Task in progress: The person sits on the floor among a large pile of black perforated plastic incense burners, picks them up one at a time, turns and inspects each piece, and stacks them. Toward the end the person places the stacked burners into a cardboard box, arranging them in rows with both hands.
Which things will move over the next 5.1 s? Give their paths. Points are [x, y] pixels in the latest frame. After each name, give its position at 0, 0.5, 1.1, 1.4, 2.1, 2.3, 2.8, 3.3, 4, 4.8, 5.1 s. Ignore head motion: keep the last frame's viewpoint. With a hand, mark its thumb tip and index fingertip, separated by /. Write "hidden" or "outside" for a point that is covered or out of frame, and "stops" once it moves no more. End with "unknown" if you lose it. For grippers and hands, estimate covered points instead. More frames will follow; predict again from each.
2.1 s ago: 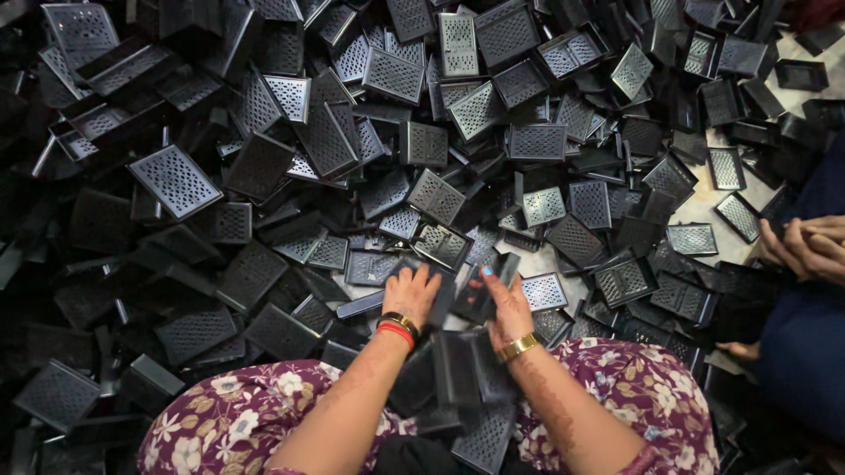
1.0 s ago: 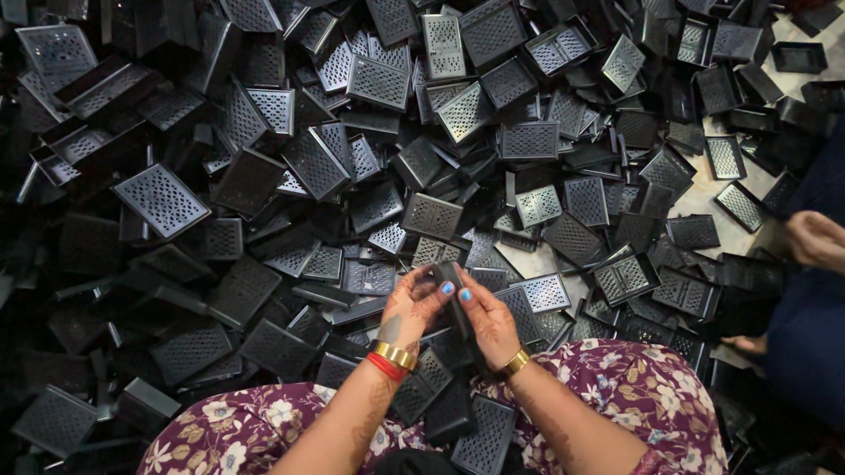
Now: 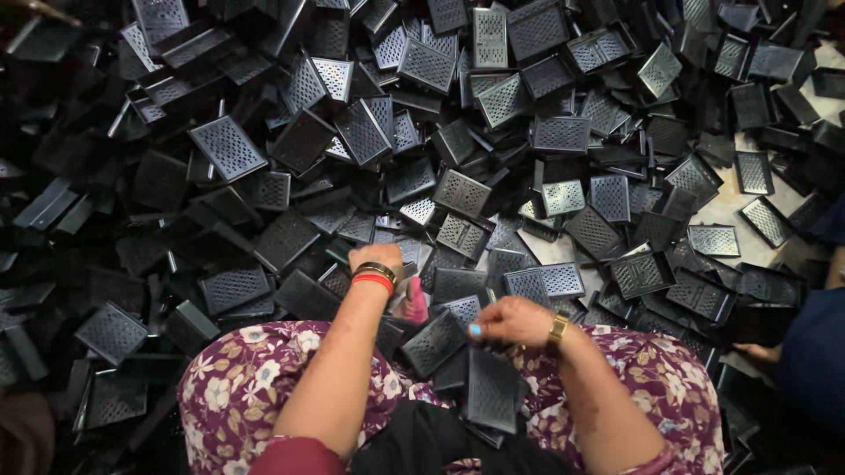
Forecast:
black perforated plastic burner piece: [462, 193] [462, 193] [462, 193] [467, 197] [336, 210] [290, 214] [330, 210] [404, 231] [443, 253] [531, 322] [523, 339]
black perforated plastic burner piece: hidden hidden hidden hidden hidden hidden hidden [482, 241] [470, 273] [532, 327] [525, 343]
left hand: [391, 273]/[389, 263] [426, 277]/[424, 261] [442, 228]/[450, 209] [441, 218]/[445, 204] [299, 202]/[332, 197] [259, 206]/[291, 198] [309, 207]/[332, 195] [424, 242]/[408, 195] [442, 261]/[445, 220] [518, 355]/[520, 318] [515, 362]/[513, 312]
right hand: [480, 335]/[478, 330] [478, 285]/[480, 262] [454, 301]/[453, 293] [472, 281]/[472, 264] [486, 289]/[487, 288] [497, 281]/[493, 269] [377, 287]/[373, 260] [500, 276]/[494, 244] [464, 311]/[482, 257] [585, 286]/[557, 296] [551, 269]/[539, 283]

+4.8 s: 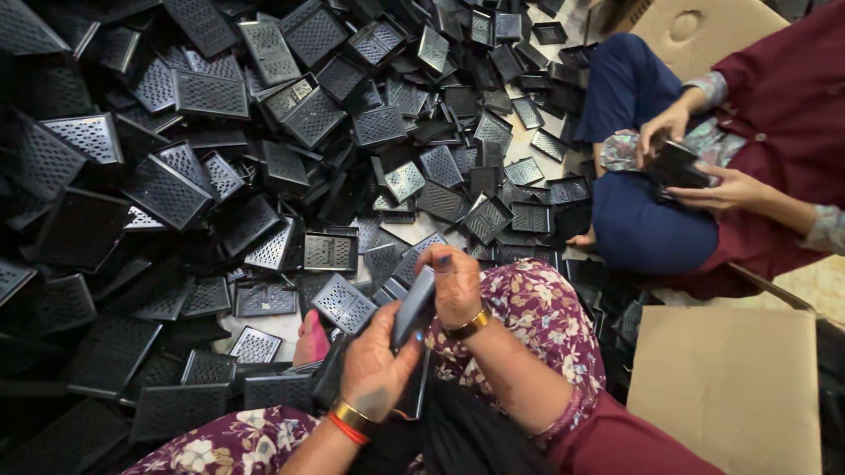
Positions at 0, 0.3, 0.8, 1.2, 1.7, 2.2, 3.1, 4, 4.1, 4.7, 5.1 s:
black perforated plastic burner piece: [413, 306] [416, 323] [420, 277] [420, 277] hidden hidden hidden hidden hidden hidden hidden
black perforated plastic burner piece: hidden hidden hidden [323, 292] [323, 268] [330, 272] [347, 290] hidden hidden hidden hidden
black perforated plastic burner piece: [440, 202] [440, 202] [440, 202] [428, 200] [340, 258] [343, 267] [348, 277] hidden hidden hidden hidden
left hand: [418, 339]/[406, 305] [419, 346]/[399, 304] [392, 337]/[371, 277] [344, 294]/[312, 262] [324, 284]/[303, 264] [328, 288]/[302, 246] [353, 305]/[332, 284] [359, 314]/[348, 293] [351, 300]/[334, 276] [330, 296]/[297, 270] [329, 293]/[290, 265]
right hand: [443, 253]/[427, 271] [414, 250]/[410, 266] [431, 230]/[437, 221] [417, 201]/[422, 196] [364, 268]/[355, 255] [365, 286]/[345, 261] [366, 290]/[350, 270] [378, 239]/[374, 221] [378, 230]/[380, 228] [366, 278]/[347, 256] [352, 265]/[351, 258]

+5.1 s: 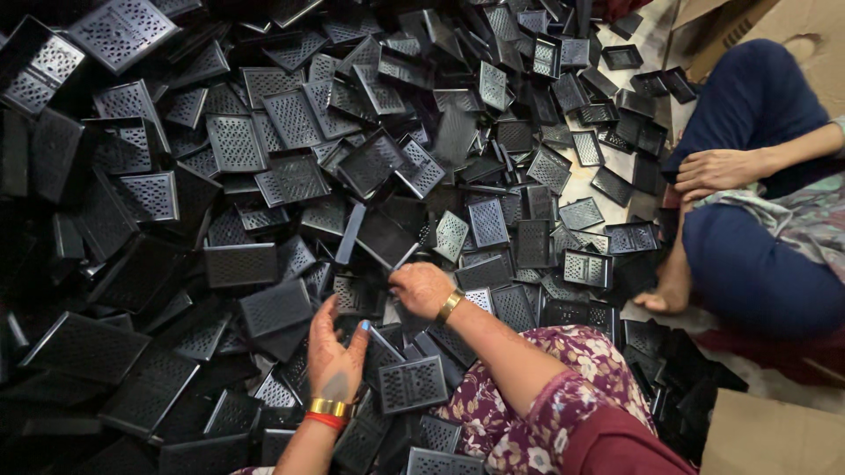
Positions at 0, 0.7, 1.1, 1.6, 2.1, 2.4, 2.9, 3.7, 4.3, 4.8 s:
black perforated plastic burner piece: hidden [359, 335] [346, 313] [227, 323] [314, 309] [371, 306] [395, 311] [410, 313] hidden hidden
black perforated plastic burner piece: [487, 223] [484, 220] [458, 209] [384, 471] [389, 419] [389, 419] [389, 419] hidden hidden hidden
black perforated plastic burner piece: hidden hidden hidden hidden [532, 220] [520, 223] [438, 317] [418, 311] hidden hidden
black perforated plastic burner piece: hidden hidden hidden hidden hidden hidden hidden hidden [525, 228] [422, 344]
left hand: [366, 324]/[332, 292] [347, 320]/[318, 298] [335, 314]/[311, 289] [175, 324]/[194, 316] [285, 292]/[286, 291] [368, 296]/[347, 270] [404, 348]/[389, 280] [383, 322]/[383, 290] [402, 407]/[418, 362] [427, 383]/[404, 314]
right hand: [393, 291]/[393, 284] [474, 244]/[493, 210] [487, 210]/[475, 207] outside/[407, 470] [507, 224]/[545, 206] [499, 214]/[534, 197] [451, 339]/[440, 307] [438, 334]/[442, 297] [512, 254]/[528, 251] [439, 333]/[435, 328]

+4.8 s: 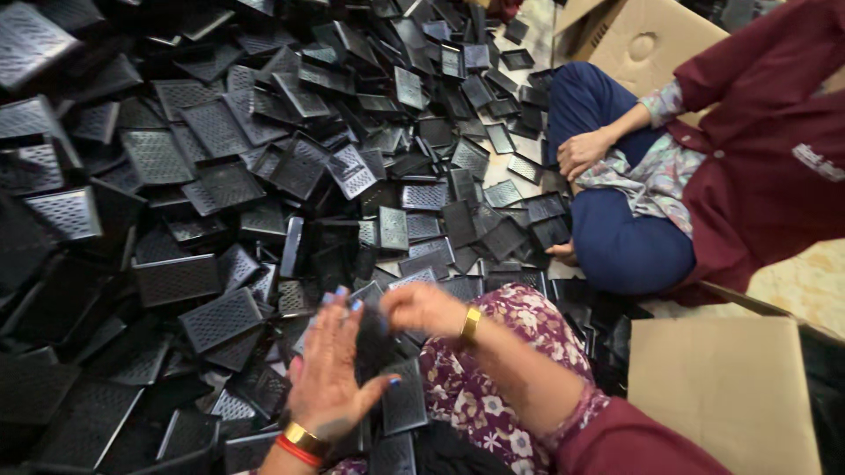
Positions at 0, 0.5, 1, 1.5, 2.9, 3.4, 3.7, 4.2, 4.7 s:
black perforated plastic burner piece: [372, 336] [285, 351] [311, 381] [332, 333] hidden hidden hidden hidden hidden
black perforated plastic burner piece: hidden [503, 234] [332, 344] [341, 326] hidden hidden hidden hidden hidden
black perforated plastic burner piece: hidden hidden hidden hidden [392, 265] [390, 342] [375, 458] hidden hidden
black perforated plastic burner piece: hidden hidden hidden hidden hidden hidden hidden [362, 245] [337, 249]
left hand: [383, 372]/[350, 308] [248, 336]/[278, 303] [282, 324]/[298, 308] [339, 332]/[311, 295] [348, 327]/[331, 304] [376, 340]/[363, 304] [398, 368]/[398, 364] [345, 319]/[345, 308] [278, 312]/[289, 309]
right hand: [388, 324]/[384, 321] [480, 241]/[482, 243] [338, 336]/[337, 296] [359, 350]/[346, 305] [391, 269]/[398, 242] [400, 306]/[377, 309] [406, 266]/[408, 253] [398, 254]/[402, 236] [383, 259]/[389, 267]

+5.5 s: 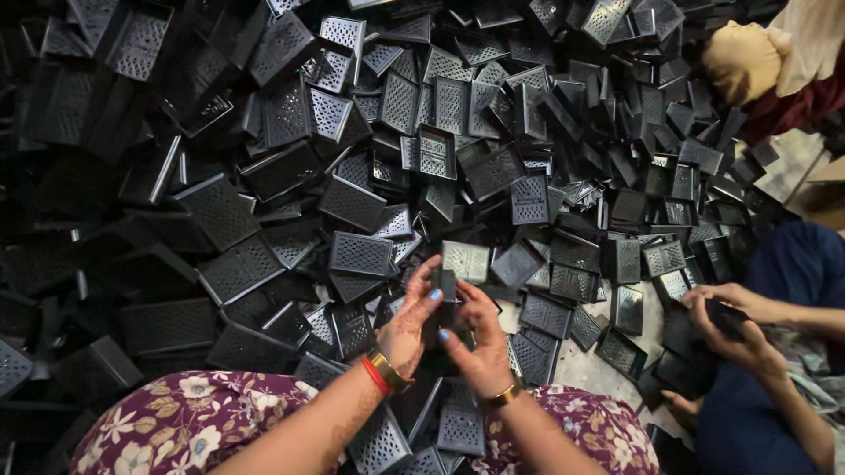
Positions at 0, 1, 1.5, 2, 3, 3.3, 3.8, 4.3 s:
black perforated plastic burner piece: [448, 290] [449, 293] [424, 470] stops
black perforated plastic burner piece: hidden hidden hidden [439, 286] [439, 299] [443, 293] [449, 302] [452, 328]
left hand: [436, 293]/[437, 258] [432, 296]/[422, 274] [468, 382]/[486, 352] [460, 305]/[435, 255] [437, 303]/[434, 268] [436, 311]/[431, 259] [440, 312]/[431, 267] [404, 273]/[391, 243]
right hand: [442, 334]/[456, 309] [455, 326]/[467, 295] [517, 319]/[519, 311] [500, 294]/[492, 290] [443, 331]/[453, 314] [462, 329]/[459, 295] [458, 331]/[459, 289] [486, 320]/[478, 301]

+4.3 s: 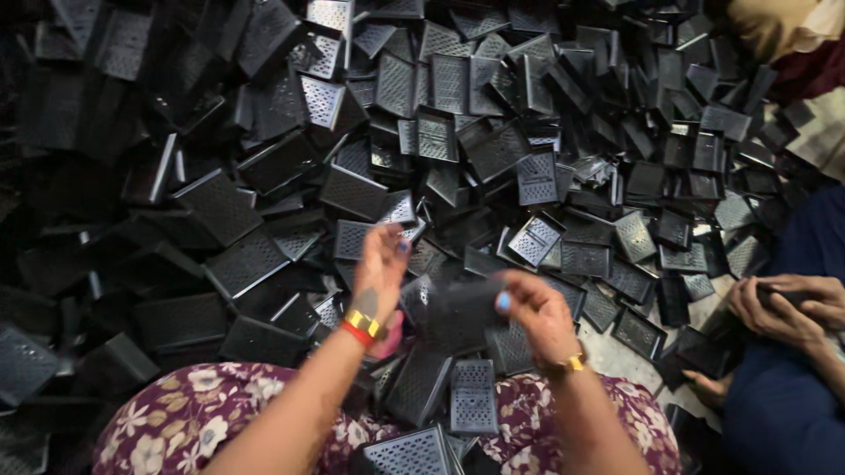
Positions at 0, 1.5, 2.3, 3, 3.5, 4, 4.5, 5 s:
black perforated plastic burner piece: hidden [457, 284] [454, 285] [478, 387] hidden hidden hidden hidden
black perforated plastic burner piece: hidden [360, 259] [360, 259] [360, 259] [371, 230] [396, 248] [402, 231] [400, 228]
black perforated plastic burner piece: hidden [482, 254] [482, 254] [482, 254] [482, 254] [479, 254] [503, 258] [472, 290]
left hand: [412, 260]/[397, 230] [448, 282]/[450, 264] [451, 290]/[429, 257] [476, 329]/[484, 319] [384, 251]/[354, 203] [402, 239]/[400, 218] [359, 228]/[411, 211] [405, 243]/[397, 226]
right hand: [496, 305]/[488, 286] [465, 311]/[475, 265] [470, 303]/[467, 274] [543, 252]/[509, 252] [460, 290]/[454, 274] [453, 281]/[467, 251] [544, 259]/[501, 242] [482, 315]/[458, 298]

